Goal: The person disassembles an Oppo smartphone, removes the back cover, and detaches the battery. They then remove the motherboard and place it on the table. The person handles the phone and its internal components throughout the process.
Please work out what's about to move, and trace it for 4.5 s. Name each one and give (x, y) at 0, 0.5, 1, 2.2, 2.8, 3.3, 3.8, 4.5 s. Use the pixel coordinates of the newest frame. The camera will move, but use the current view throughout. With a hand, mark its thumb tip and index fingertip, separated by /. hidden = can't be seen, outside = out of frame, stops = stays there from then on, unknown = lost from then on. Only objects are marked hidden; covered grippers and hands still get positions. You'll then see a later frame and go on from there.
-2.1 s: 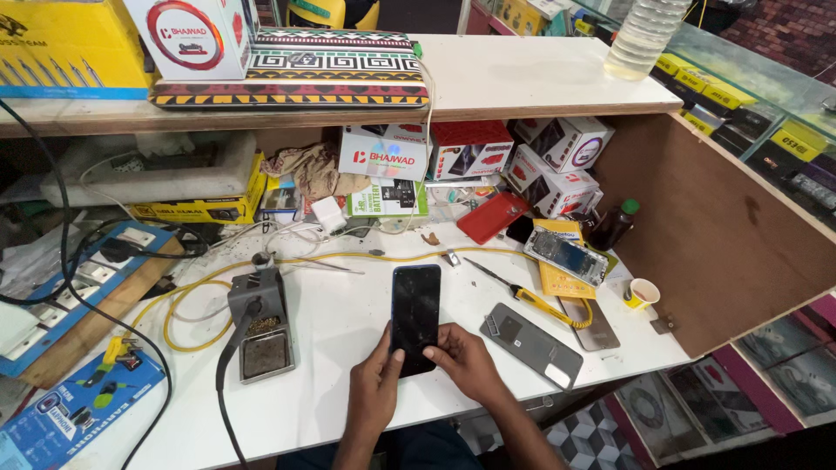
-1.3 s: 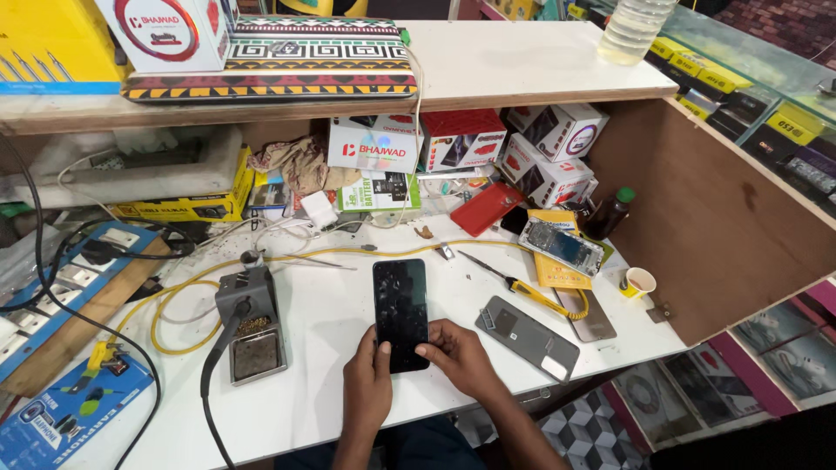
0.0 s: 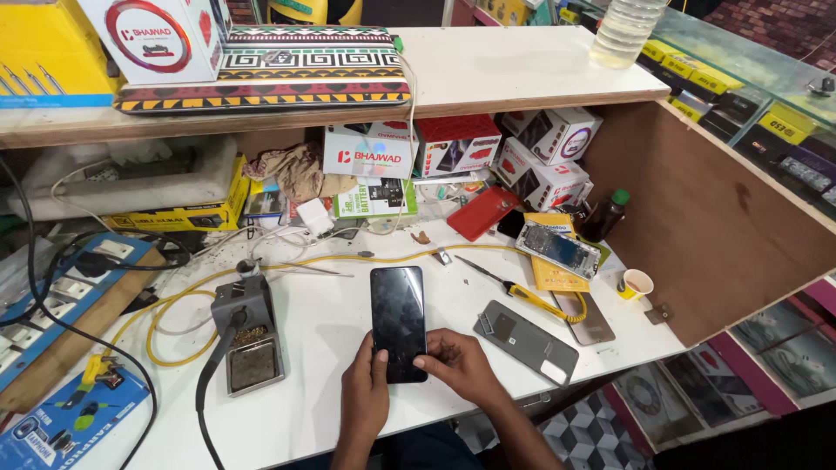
Oppo smartphone: (398, 324) (398, 323) (398, 323) (390, 320) (414, 333) (414, 336) (409, 331) (392, 328)
left hand: (382, 350)/(378, 330) (384, 350)/(375, 331) (386, 351)/(381, 332) (395, 356)/(383, 329) (410, 371)/(401, 340) (412, 373)/(403, 340) (404, 369)/(394, 336) (413, 377)/(367, 323)
right hand: (418, 361)/(418, 345) (418, 360)/(418, 344) (419, 356)/(417, 342) (432, 374)/(416, 327) (428, 347)/(422, 338) (437, 334)/(423, 341) (431, 360)/(422, 328) (425, 388)/(409, 350)

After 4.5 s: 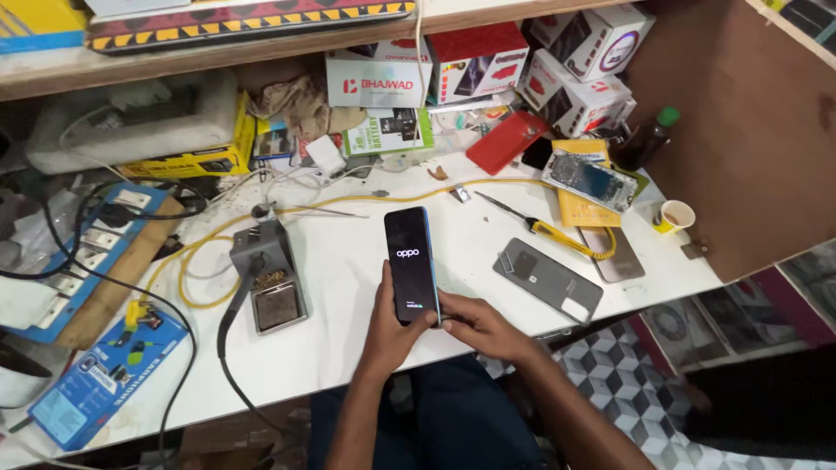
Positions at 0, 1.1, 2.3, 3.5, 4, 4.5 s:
Oppo smartphone: (411, 266) (416, 268) (387, 257) (387, 258) (382, 267) (379, 276)
left hand: (434, 314)/(387, 262) (450, 326)/(389, 259) (418, 293)/(378, 258) (396, 297)/(390, 264) (368, 297)/(399, 288) (357, 303)/(390, 284)
right hand: (446, 326)/(429, 288) (449, 322)/(435, 292) (425, 322)/(418, 284) (409, 329)/(403, 279) (416, 325)/(405, 289) (416, 330)/(403, 301)

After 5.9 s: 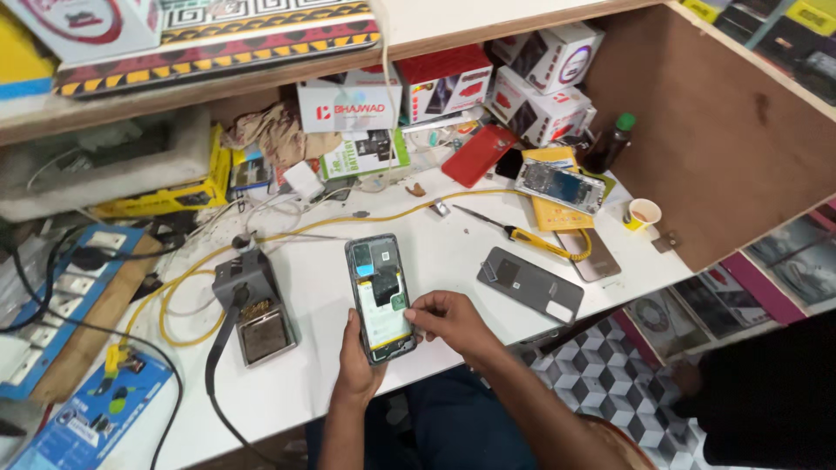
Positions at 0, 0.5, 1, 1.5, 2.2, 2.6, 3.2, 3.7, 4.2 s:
Oppo smartphone: (380, 296) (392, 300) (398, 304) (398, 303) (388, 294) (387, 296) (394, 304) (395, 302) (407, 303)
phone inner frame: hidden hidden hidden hidden (392, 292) (395, 298) (402, 313) (409, 313) (426, 316)
left hand: (351, 310)/(390, 297) (361, 311)/(397, 301) (367, 309)/(413, 309) (367, 308)/(411, 305) (372, 311)/(395, 291) (387, 333)/(387, 286) (383, 349)/(392, 287) (420, 337)/(392, 288) (435, 343)/(402, 289)
right hand: (410, 314)/(410, 316) (417, 298)/(415, 308) (423, 284)/(418, 293) (421, 282)/(419, 274) (384, 356)/(419, 290) (398, 350)/(417, 294) (409, 272)/(411, 240) (414, 276)/(394, 243) (437, 276)/(419, 253)

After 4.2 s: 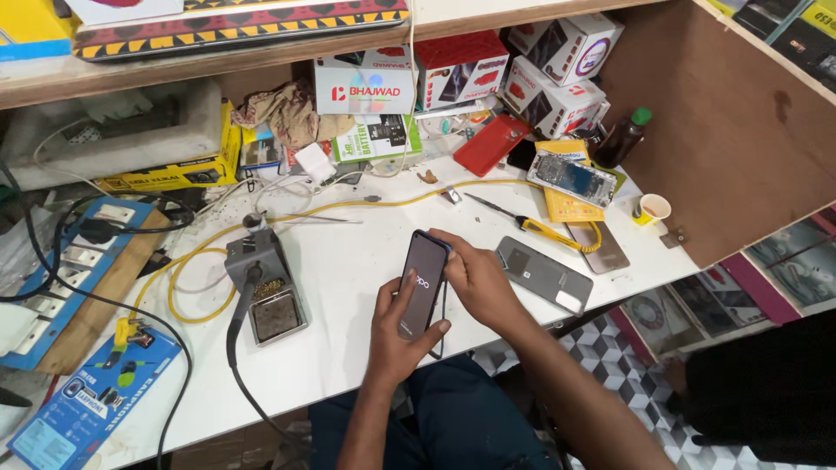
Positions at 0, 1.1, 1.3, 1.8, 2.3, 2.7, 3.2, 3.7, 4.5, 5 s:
Oppo smartphone: (422, 285) (441, 295) (438, 290) (397, 287) (409, 297) (417, 313) (419, 314) (430, 316) (448, 309) (419, 285)
phone inner frame: (440, 298) (465, 303) (465, 299) (484, 284) (569, 194) (590, 169) (573, 171) (576, 185) (586, 187) (586, 187)
left hand: (448, 325)/(417, 271) (457, 336)/(434, 278) (454, 329)/(427, 276) (390, 295)/(405, 273) (398, 303)/(417, 282) (402, 310)/(413, 288) (415, 310)/(416, 286) (426, 312)/(426, 287) (399, 292)/(418, 281) (380, 299)/(362, 275)
right hand: (453, 258)/(435, 235) (488, 263)/(467, 257) (489, 256)/(466, 251) (526, 252)/(510, 239) (586, 233)/(600, 206) (585, 219)/(610, 188) (589, 221)/(598, 194) (567, 228)/(588, 202) (491, 282)/(483, 265) (444, 315)/(466, 248)

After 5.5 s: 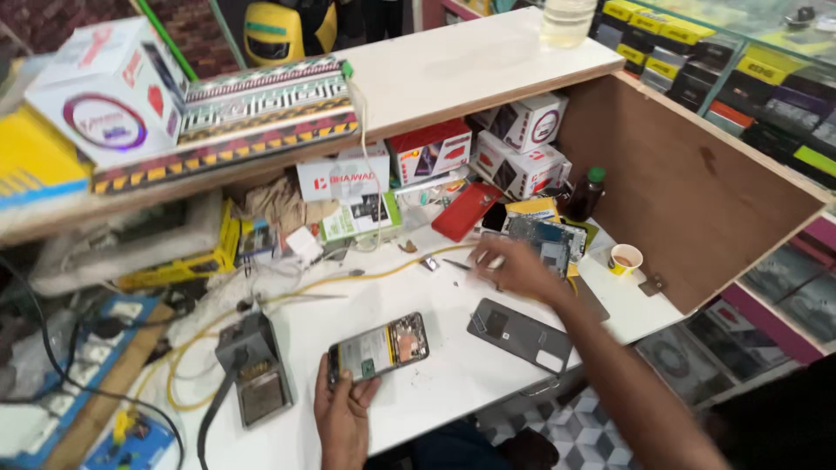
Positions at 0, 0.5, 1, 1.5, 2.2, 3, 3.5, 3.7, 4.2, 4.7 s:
Oppo smartphone: (379, 349) (387, 355) (390, 356) (388, 357) (346, 346) (352, 346) (399, 352) (403, 353) (406, 341) (403, 349)
yellow padded envelope: (533, 209) (533, 209) (522, 207) (536, 186) (431, 331) (392, 340) stops
left hand: (347, 372)/(330, 348) (355, 373)/(337, 351) (356, 374)/(337, 353) (354, 375)/(335, 351) (323, 377)/(297, 364) (331, 378)/(297, 362) (377, 369)/(348, 352) (368, 371)/(341, 352) (392, 392)/(361, 359) (391, 410)/(367, 379)
right hand: (475, 274)/(470, 256) (551, 204)/(560, 201) (549, 207)/(550, 196) (559, 152)/(560, 145) (443, 381)/(424, 367) (426, 364)/(431, 362) (409, 382)/(408, 335) (411, 380)/(411, 337) (417, 368)/(417, 333) (419, 374)/(416, 349)

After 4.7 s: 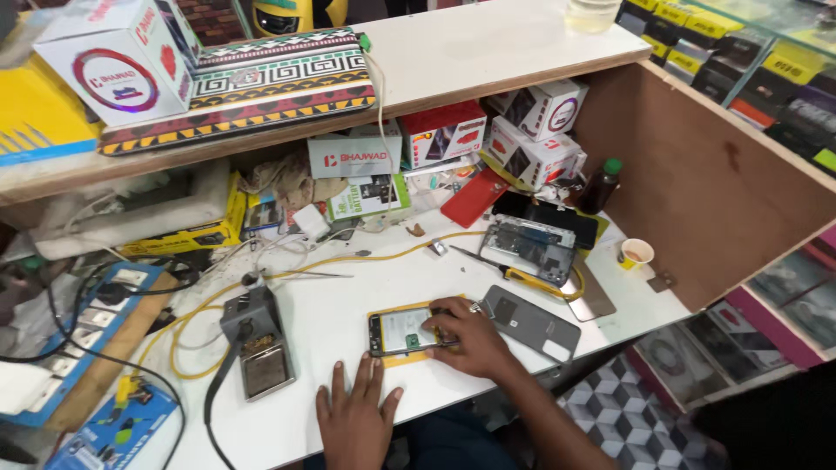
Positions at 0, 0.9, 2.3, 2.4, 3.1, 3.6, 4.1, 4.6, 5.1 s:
Oppo smartphone: (414, 329) (409, 337) (398, 321) (401, 318) stops
left hand: (398, 388)/(376, 356) (398, 365)/(374, 322) (362, 350)/(411, 328) (367, 342)/(417, 326) (382, 336)/(422, 326) stops
right hand: (429, 355)/(427, 330) (425, 358)/(425, 316) (455, 323)/(450, 306) (453, 324)/(448, 309) (444, 330)/(437, 311) stops

